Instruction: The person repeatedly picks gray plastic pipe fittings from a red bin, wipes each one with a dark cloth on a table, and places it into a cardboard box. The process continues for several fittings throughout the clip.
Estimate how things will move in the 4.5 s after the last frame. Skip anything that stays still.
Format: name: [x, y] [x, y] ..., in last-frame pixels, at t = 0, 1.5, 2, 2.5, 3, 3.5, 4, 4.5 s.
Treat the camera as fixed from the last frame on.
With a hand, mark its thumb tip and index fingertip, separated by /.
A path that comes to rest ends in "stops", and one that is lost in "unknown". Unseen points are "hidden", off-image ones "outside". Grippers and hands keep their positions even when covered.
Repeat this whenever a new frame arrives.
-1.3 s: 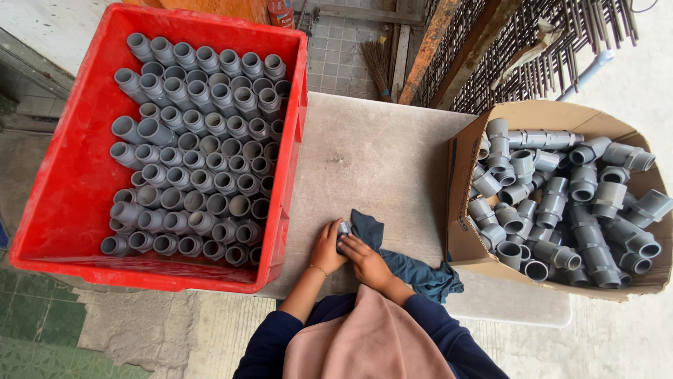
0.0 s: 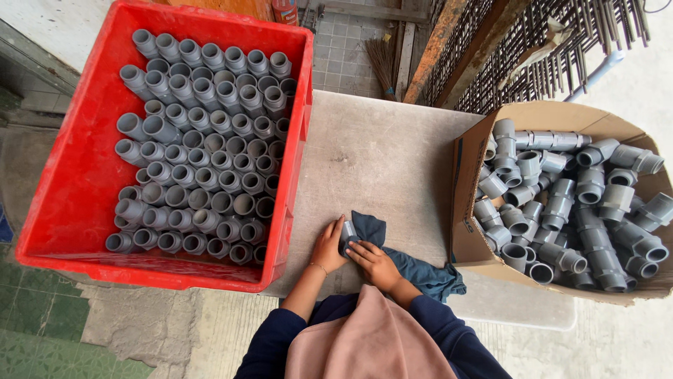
right hand: [361, 259]/[345, 250] [374, 237]/[373, 221] [342, 241]/[343, 221] [353, 254]/[348, 235] [371, 252]/[359, 234] [355, 253]/[353, 230] [362, 262]/[352, 237] [354, 259]/[337, 242]

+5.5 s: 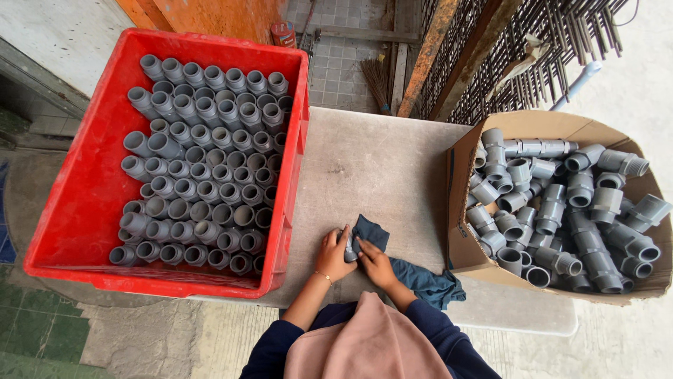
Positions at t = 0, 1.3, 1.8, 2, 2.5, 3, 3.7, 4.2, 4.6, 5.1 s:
right hand: [358, 252]/[354, 238] [341, 246]/[344, 225] [358, 248]/[354, 230] [351, 259]/[343, 241] [359, 253]/[351, 237] [361, 251]/[355, 237] [355, 251]/[354, 231] [351, 277]/[346, 259] [367, 272]/[359, 256] [374, 263]/[363, 243]

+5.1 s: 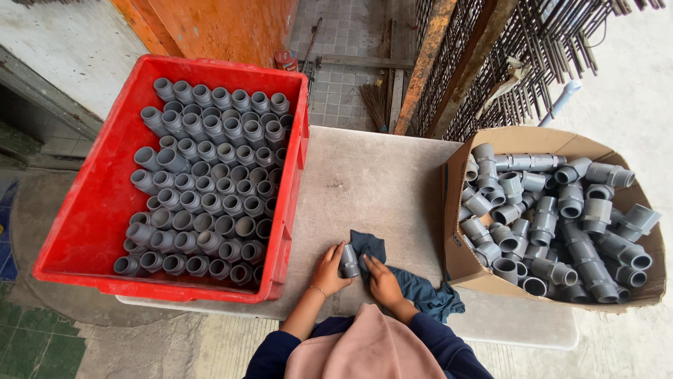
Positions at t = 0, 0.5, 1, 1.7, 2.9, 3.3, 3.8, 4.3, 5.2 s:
right hand: [372, 274]/[361, 254] [352, 257]/[349, 240] [349, 274]/[347, 252] [361, 264]/[357, 248] [357, 270]/[346, 253] [354, 268]/[349, 250] [342, 280]/[333, 267] [347, 263]/[337, 249] [358, 250]/[352, 237]

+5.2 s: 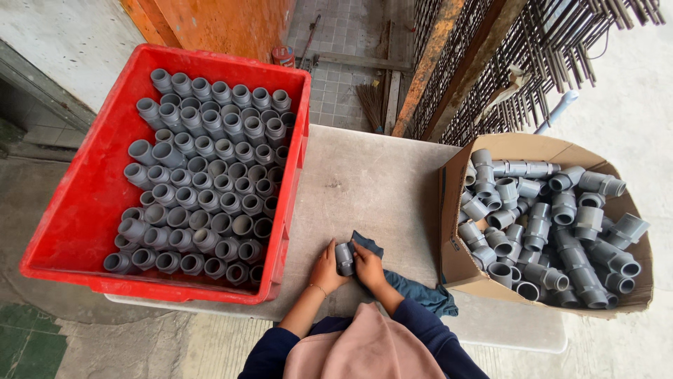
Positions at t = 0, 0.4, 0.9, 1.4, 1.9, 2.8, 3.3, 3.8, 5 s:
right hand: [356, 252]/[350, 239] [365, 265]/[356, 251] [364, 271]/[355, 260] [344, 275]/[342, 253] [339, 282]/[339, 255] [339, 276]/[340, 251] [352, 268]/[354, 247] [349, 271]/[350, 249] [339, 296]/[336, 275]

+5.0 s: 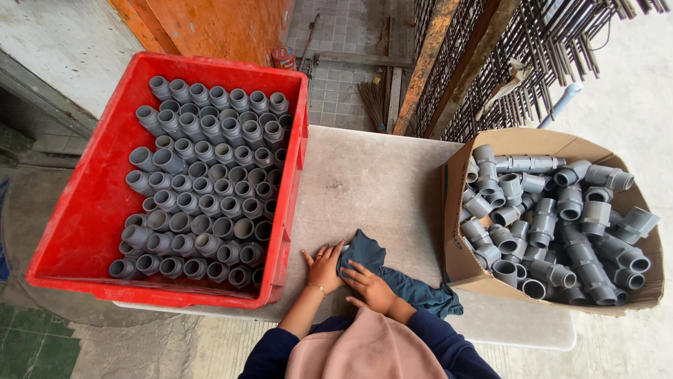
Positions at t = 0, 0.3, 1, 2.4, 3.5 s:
gray plastic pipe fitting: [345, 256] [348, 260] [354, 260] [163, 137] [153, 134]
dark teal cloth: [405, 284] [408, 287] [414, 288] [362, 245] [362, 245]
left hand: [344, 278]/[342, 240] [353, 281]/[345, 238] [363, 263]/[352, 252] [161, 146]/[163, 138] [166, 165]/[151, 135]
right hand: [342, 298]/[338, 277] [365, 278]/[362, 261] [360, 277]/[363, 247] [152, 147]/[157, 120] [163, 154]/[154, 126]

